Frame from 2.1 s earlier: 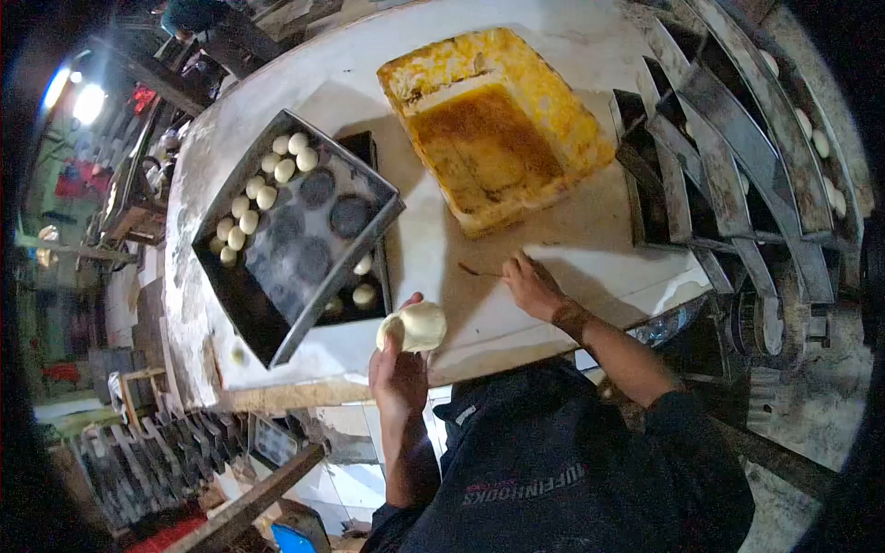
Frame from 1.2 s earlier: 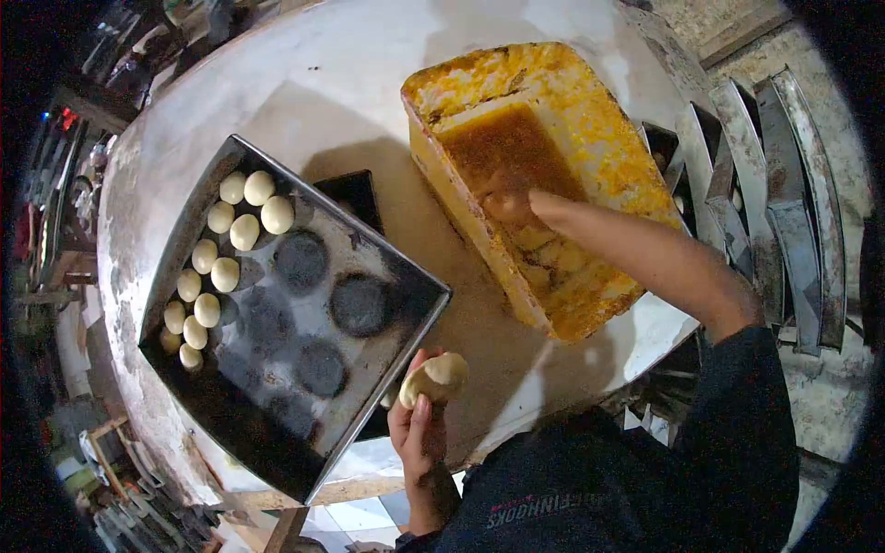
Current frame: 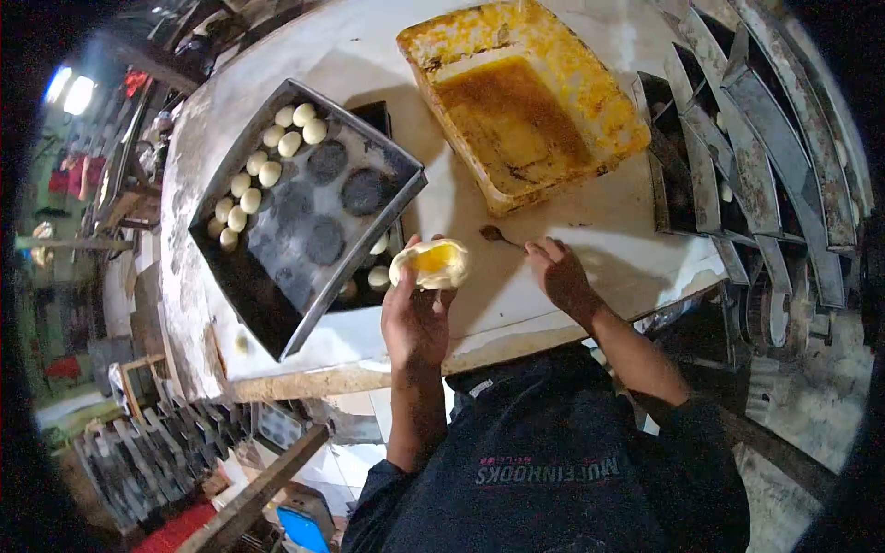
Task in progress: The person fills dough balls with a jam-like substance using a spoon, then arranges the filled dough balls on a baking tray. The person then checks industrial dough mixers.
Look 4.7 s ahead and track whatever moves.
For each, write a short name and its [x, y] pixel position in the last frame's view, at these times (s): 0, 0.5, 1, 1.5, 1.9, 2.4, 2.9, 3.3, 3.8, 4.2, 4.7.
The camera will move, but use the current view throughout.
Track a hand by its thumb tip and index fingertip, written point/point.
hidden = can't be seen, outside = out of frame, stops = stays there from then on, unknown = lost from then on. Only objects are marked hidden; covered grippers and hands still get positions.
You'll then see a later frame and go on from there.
metal spoon: [509, 242] [516, 259] stops
pale dough ball: [431, 264] [651, 397] [661, 483] [539, 519] [571, 426] hidden [813, 92] stops
pale dough ball: [270, 173] [270, 173] [270, 173] [270, 173] [270, 173] [270, 173] [270, 173] [270, 173] [271, 173] [351, 177] [737, 400]
left hand: [400, 268]/[414, 243] [649, 418]/[620, 375] [665, 461]/[664, 458] [564, 542]/[525, 515] [658, 426]/[608, 377] [825, 360]/[845, 305] [792, 304]/[777, 275] [552, 255]/[545, 239] [284, 162]/[278, 178] [375, 196]/[331, 174] [730, 393]/[729, 363]
right hand: [537, 264]/[526, 245] [657, 409]/[669, 396] [668, 498]/[683, 483] [570, 506]/[569, 517] [613, 417]/[602, 396] unknown

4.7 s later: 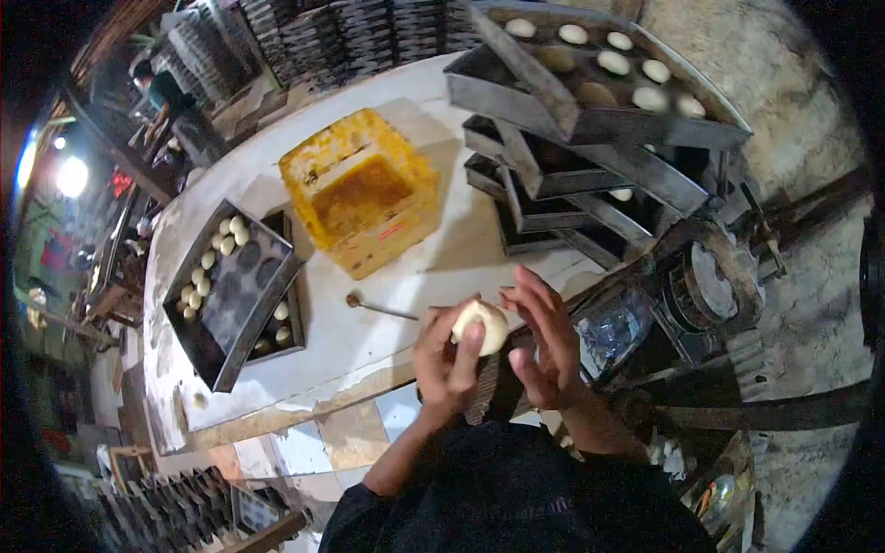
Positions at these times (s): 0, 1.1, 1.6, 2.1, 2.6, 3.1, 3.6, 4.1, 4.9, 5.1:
metal spoon: [380, 308] [358, 295] [337, 206] [342, 207] [321, 196] [341, 299] [351, 300] [363, 310] stops
pale dough ball: [480, 328] [268, 304] [275, 279] [275, 265] [271, 259] [296, 290] [285, 313] [322, 317] [374, 454] [332, 443]
left hand: [482, 328]/[475, 303] [259, 306]/[267, 293] [264, 272]/[270, 270] [261, 259]/[274, 255] [252, 253]/[267, 245] [272, 284]/[290, 275] [259, 309]/[273, 297] [337, 334]/[300, 311] [337, 481]/[354, 453] [312, 466]/[308, 426]
right hand: [498, 360]/[497, 303] [362, 288]/[360, 284] [343, 203]/[349, 205] [341, 199]/[347, 204] [318, 187]/[321, 197] [348, 298]/[327, 279] [350, 298]/[348, 285] [322, 328]/[316, 313] [377, 464]/[367, 436] [334, 459]/[312, 445]

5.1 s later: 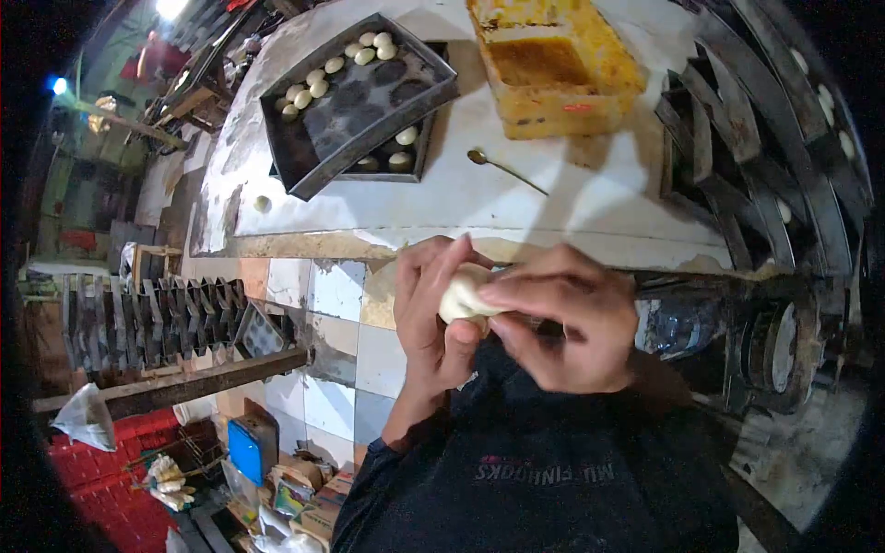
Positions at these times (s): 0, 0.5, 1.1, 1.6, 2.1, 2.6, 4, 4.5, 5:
metal spoon: [505, 170] [505, 170] [505, 170] [505, 170] [505, 170] [505, 170] [544, 62] [544, 96] [501, 147]
pale dough ball: [469, 296] [317, 176] [320, 149] [332, 118] [342, 94] stops
pale dough ball: [290, 111] [290, 111] [290, 111] [290, 111] [282, 106] [423, 181] [422, 89] [406, 85] [454, 82]
left hand: [472, 320]/[472, 259] [271, 144]/[265, 119] [316, 126]/[313, 131] [256, 133]/[251, 129] [293, 103]/[282, 96] [419, 185]/[424, 151] [409, 77]/[423, 74] [394, 76]/[405, 76] [432, 69]/[461, 72]
right hand: [497, 321]/[492, 288] [285, 142]/[276, 127] [263, 123]/[259, 110] [324, 114]/[319, 92] [323, 110]/[328, 92] [408, 212]/[421, 160] [544, 53]/[544, 53] [527, 66]/[534, 76] [510, 132]/[498, 105]

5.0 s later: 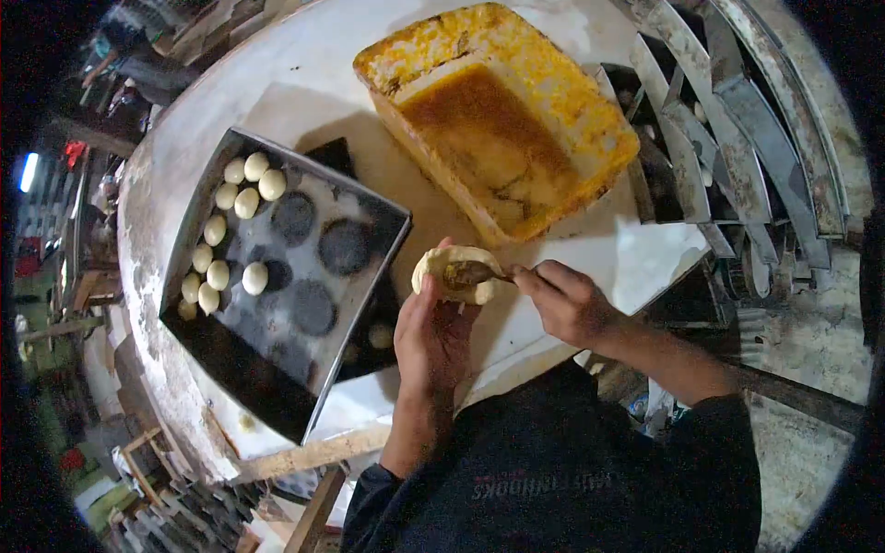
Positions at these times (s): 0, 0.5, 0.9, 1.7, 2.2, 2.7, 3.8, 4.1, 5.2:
pale dough ball: [456, 275] [433, 336] [541, 403] [463, 530] [291, 514] [276, 434] [236, 333] stops
pale dough ball: [209, 297] [209, 297] [209, 297] [209, 297] [209, 297] [209, 297] [241, 361] [373, 472] [440, 340]
left hand: [423, 277]/[451, 247] [422, 362]/[425, 331] [586, 435]/[533, 413] outside outside/[216, 516] [266, 432]/[262, 432] [250, 390]/[227, 385] [405, 520]/[329, 459] [436, 370]/[424, 317]
right hand: [540, 299]/[516, 272] [500, 328]/[498, 305] [586, 455]/[592, 442] outside [284, 550]/outside [227, 479]/[213, 466] [297, 423]/[296, 395] [397, 511]/[375, 483] [529, 301]/[530, 289]

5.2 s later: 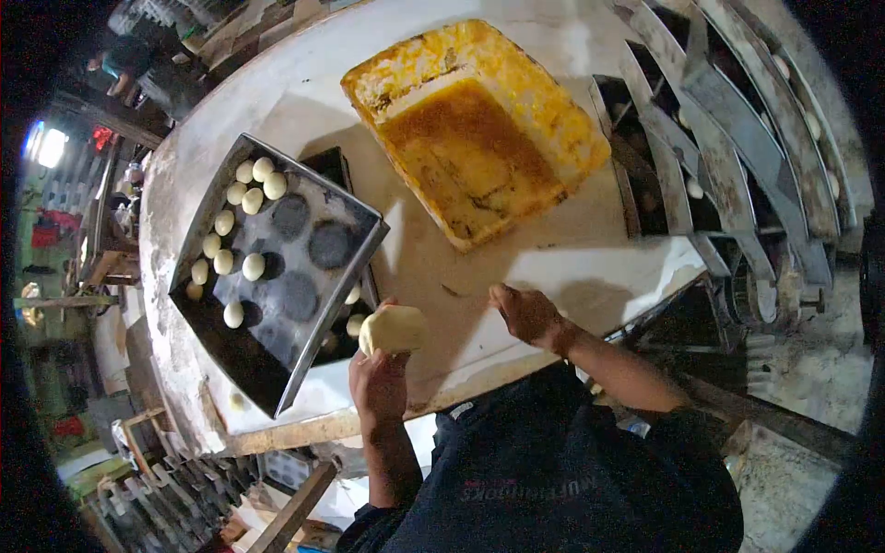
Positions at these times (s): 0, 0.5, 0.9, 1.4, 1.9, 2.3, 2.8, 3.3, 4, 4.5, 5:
metal spoon: [477, 294] [453, 127] [443, 158] [463, 251] [475, 274] [486, 283] stops
pale dough ball: [393, 330] [367, 280] [361, 263] [416, 251] [405, 321] [480, 403] [456, 530] [280, 505] [247, 371] [268, 218] [286, 213]
left hand: [375, 351]/[380, 307] [346, 284]/[355, 261] [345, 268]/[346, 242] [376, 249]/[408, 222] [377, 336]/[387, 302] [518, 422]/[456, 390] outside/[460, 540] [256, 535]/[259, 501] [242, 363]/[240, 366] [225, 336]/[213, 314] [226, 263]/[223, 269]
right hand: [498, 307]/[500, 295] [466, 144]/[468, 136] [430, 155]/[431, 161] [492, 266]/[470, 243] [497, 288]/[486, 268] [504, 439]/[509, 416] outside/[479, 534] [279, 518]/[256, 504] [199, 391]/[193, 366] [248, 234]/[252, 214] [219, 313]/[206, 283]

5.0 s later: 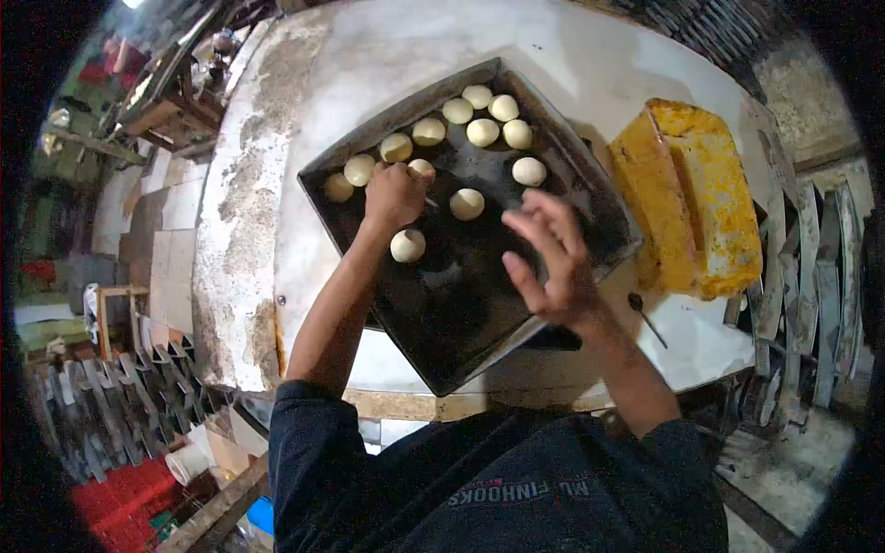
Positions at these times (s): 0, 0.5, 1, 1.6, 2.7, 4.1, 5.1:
metal spoon: [647, 319] [647, 319] [647, 319] [650, 327] [684, 201] [647, 321] [647, 321]
pale dough ball: [419, 173] [627, 408] [678, 436] [647, 356] [652, 261] [671, 491] [495, 513]
left hand: [433, 183]/[411, 185] [632, 421]/[632, 379] [687, 447]/[680, 439] [656, 366]/[652, 341] [666, 264]/[651, 238] [679, 515]/[674, 465] [542, 545]/[447, 497]
right hand: [513, 259]/[513, 211] [633, 453]/[659, 419] [710, 435]/[699, 418] [659, 338]/[662, 332] [701, 208]/[696, 221] [691, 497]/[704, 489] [521, 519]/[524, 529]

